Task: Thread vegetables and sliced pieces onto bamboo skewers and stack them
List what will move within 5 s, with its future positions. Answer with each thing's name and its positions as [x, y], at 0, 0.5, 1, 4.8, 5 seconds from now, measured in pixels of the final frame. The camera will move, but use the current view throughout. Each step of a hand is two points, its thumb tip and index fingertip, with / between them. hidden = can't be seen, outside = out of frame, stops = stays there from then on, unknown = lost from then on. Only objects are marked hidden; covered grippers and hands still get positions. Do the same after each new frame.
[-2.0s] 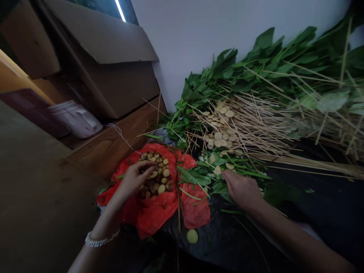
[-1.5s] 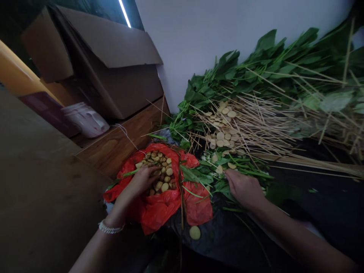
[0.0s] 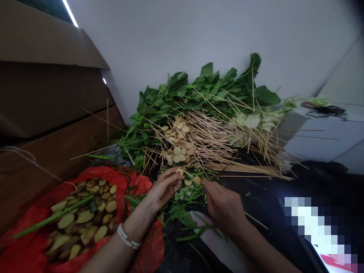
bamboo skewer: [204, 184] [200, 189] [199, 191] [212, 209] [209, 206]
round potato slice: [197, 180] [194, 185] [193, 187] stops
right hand: [208, 189]/[200, 183] [204, 194]/[196, 189] [204, 196]/[196, 192] unknown

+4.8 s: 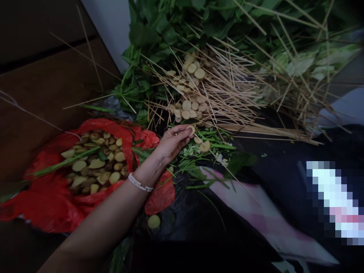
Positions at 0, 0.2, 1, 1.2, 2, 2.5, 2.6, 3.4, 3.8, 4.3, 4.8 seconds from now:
bamboo skewer: [222, 164] [219, 161] [213, 149] [213, 150] [213, 152] [211, 148] [209, 147] [208, 146] [208, 149] stops
round potato slice: [205, 146] [203, 145] [204, 144] [204, 144] [204, 145] [203, 143] [201, 141] [198, 139] [197, 142] [194, 145] [195, 144]
round potato slice: [191, 131] [189, 129] [188, 128] [188, 129] [192, 132] [199, 137] [197, 135] [193, 134] [191, 138] stops
left hand: [192, 131]/[191, 127] [191, 130]/[190, 126] [189, 129]/[189, 128] [190, 129]/[190, 129] [196, 132]/[195, 132] [201, 136]/[200, 136] [201, 135]/[199, 136] [198, 130]/[190, 118] [101, 125]/[107, 120] [105, 179]/[100, 158] [119, 156]/[115, 138]

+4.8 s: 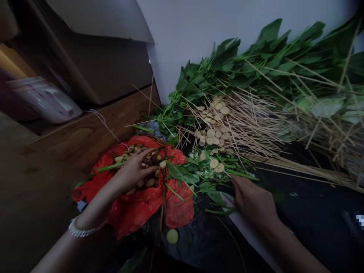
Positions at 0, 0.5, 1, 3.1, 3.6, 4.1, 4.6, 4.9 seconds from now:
bamboo skewer: [229, 175] [228, 176] [225, 177] [224, 179] [224, 179] [228, 171] [243, 165] [246, 161]
round potato slice: [219, 168] [218, 169] [215, 170] [214, 173] [213, 172] [223, 164] [234, 155] [237, 152]
round potato slice: [214, 163] [212, 165] [210, 166] [208, 169] [207, 168] [219, 160] [231, 151] [233, 147]
red plastic bag of potato slices: [136, 182] [135, 182] [138, 169] stops
left hand: [158, 166]/[157, 152] [185, 189]/[188, 182] [144, 183]/[147, 179] unknown
right hand: [235, 182]/[230, 178] [234, 182]/[229, 179] [232, 183]/[227, 179] [232, 186]/[225, 183] [230, 186]/[224, 182] [237, 182]/[230, 181] [250, 174]/[244, 173] [251, 169]/[246, 168]

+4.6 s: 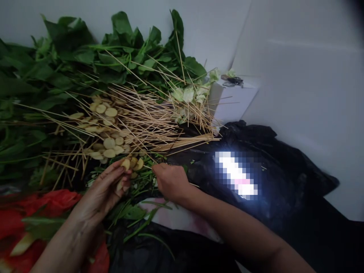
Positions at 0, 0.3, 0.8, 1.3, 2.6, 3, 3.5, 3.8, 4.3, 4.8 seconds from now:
bamboo skewer: [151, 168] [150, 164] [147, 171] [146, 178] [147, 182] [146, 181] [145, 178] [156, 152] [141, 116] hidden
round potato slice: [139, 164] [138, 161] [132, 168] [130, 177] [131, 181] [131, 181] [116, 176] [119, 145] [115, 111] [117, 110]
round potato slice: [133, 162] [132, 157] [123, 166] [120, 176] [122, 179] [123, 179] [107, 175] [107, 144] [107, 108] [110, 107]
small potato slice: [126, 164] [124, 163] [118, 169] [112, 170] [114, 173] [115, 173] [100, 172] [106, 138] [100, 105] hidden
small potato slice: hidden hidden hidden hidden hidden hidden hidden hidden [118, 187] [115, 195]
left hand: [126, 170]/[127, 163] [122, 169]/[123, 164] [119, 173]/[117, 167] [108, 172]/[106, 171] [115, 173]/[116, 174] [116, 173]/[118, 174] [112, 172]/[115, 169] [113, 172]/[115, 166] [119, 177]/[122, 169] [113, 170]/[127, 168]
right hand: [158, 174]/[155, 175] [156, 170]/[154, 170] [156, 175]/[147, 170] [156, 181]/[146, 176] [156, 186]/[146, 183] [158, 186]/[146, 183] [161, 184]/[150, 185] [165, 159]/[159, 159] [149, 121]/[145, 123] [170, 131]/[169, 129]

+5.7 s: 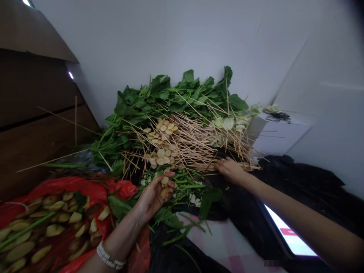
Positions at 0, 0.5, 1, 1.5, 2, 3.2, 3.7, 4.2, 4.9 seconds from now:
bamboo skewer: hidden [219, 165] [217, 165] [197, 179] [201, 183] [178, 184] [179, 186] [180, 188] [180, 190]
left hand: [166, 176]/[174, 174] [166, 177]/[172, 175] [167, 173]/[173, 178] [172, 180]/[171, 177] [170, 177]/[169, 168] [166, 176]/[168, 171] [170, 178]/[169, 174] stops
right hand: [221, 169]/[217, 169] [221, 169]/[217, 169] [223, 169]/[218, 170] [186, 182]/[180, 177] [189, 183]/[184, 179] [189, 195]/[178, 185] [188, 196]/[177, 186] [185, 196]/[174, 189] [182, 193]/[180, 201]

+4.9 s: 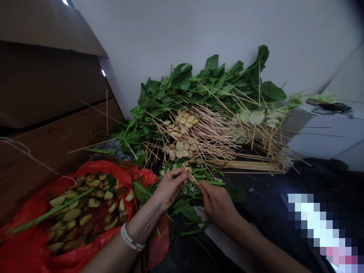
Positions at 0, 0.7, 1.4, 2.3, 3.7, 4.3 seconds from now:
bamboo skewer: [198, 184] [204, 181] [204, 182] [199, 189] [199, 191] [205, 182]
round potato slice: [188, 172] [199, 175] [199, 177] [194, 184] [194, 185] [200, 176]
round potato slice: hidden [185, 165] [182, 168] [179, 165] [183, 169] [195, 169]
left hand: [191, 172]/[190, 169] [188, 172]/[193, 168] [184, 169]/[188, 163] [180, 166]/[179, 162] [188, 170]/[187, 168] [181, 186]/[188, 163]
right hand: [201, 187]/[198, 194] [204, 182]/[202, 189] [204, 183]/[206, 194] [200, 190]/[201, 200] [200, 190]/[197, 200] [205, 182]/[201, 191]

